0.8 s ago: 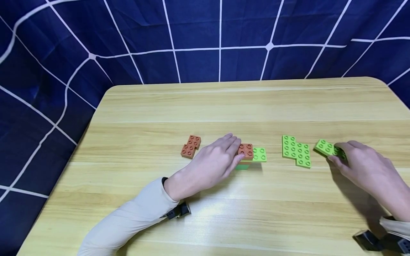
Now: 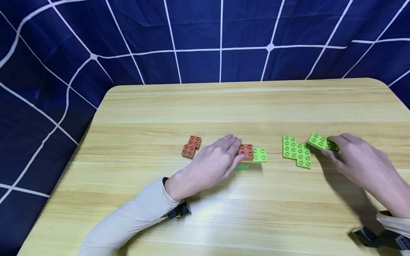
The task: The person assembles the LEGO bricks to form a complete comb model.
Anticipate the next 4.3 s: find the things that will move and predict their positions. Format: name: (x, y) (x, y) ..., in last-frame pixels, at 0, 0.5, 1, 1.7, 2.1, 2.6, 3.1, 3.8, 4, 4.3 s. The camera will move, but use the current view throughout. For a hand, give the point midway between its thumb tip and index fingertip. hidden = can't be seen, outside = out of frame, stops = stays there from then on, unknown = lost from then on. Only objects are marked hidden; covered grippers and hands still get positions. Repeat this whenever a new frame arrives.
lime green 2x4 LEGO plate: (324, 144) (307, 138) (290, 138) (266, 144) (257, 148) stops
right hand: (335, 147) (318, 141) (300, 140) (275, 143) (266, 147) (261, 147) (262, 146) (262, 147) (259, 146) (266, 142)

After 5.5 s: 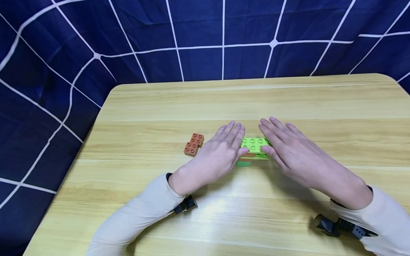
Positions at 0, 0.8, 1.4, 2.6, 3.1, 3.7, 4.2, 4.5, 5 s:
brown 2x2 LEGO brick: (191, 149) (191, 149) (191, 149) hidden hidden (192, 151) (204, 150) (215, 143) (229, 137)

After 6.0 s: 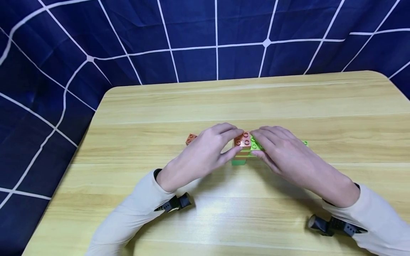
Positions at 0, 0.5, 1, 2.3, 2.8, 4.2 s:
left hand: (250, 141) (250, 139) (248, 136) (246, 133) (246, 133) (246, 138)
right hand: (257, 142) (250, 139) (253, 140) (251, 135) stops

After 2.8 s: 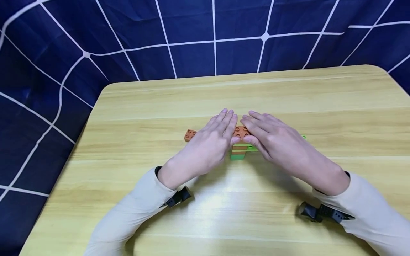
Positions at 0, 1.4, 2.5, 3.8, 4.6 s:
lime green 2x4 LEGO plate: hidden hidden (302, 140) (309, 132) (302, 125)
right hand: (249, 130) (250, 131) (307, 139) (326, 141) (316, 128)

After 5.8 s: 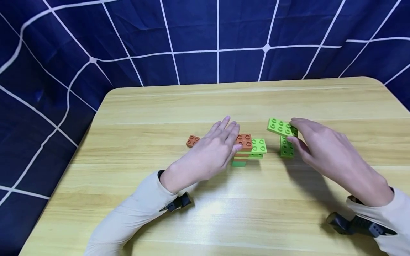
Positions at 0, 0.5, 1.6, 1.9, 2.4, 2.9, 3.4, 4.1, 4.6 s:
lime green 2x4 LEGO plate: (283, 128) (275, 131) (260, 134) (256, 135) (254, 137) stops
right hand: (297, 130) (289, 134) (273, 136) (268, 136) (267, 137) (265, 136) (264, 135) (260, 132) (259, 132)

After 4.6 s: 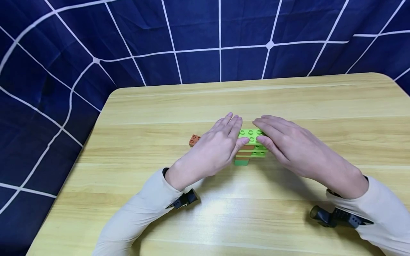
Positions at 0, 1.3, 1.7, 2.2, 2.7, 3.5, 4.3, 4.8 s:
brown 2x2 LEGO brick: (194, 140) (194, 140) (195, 141) (197, 141) (197, 142) (204, 142) (213, 134) (226, 126)
left hand: (252, 129) (252, 129) (223, 122) (202, 145) (200, 145) (208, 145) (218, 137) (232, 128)

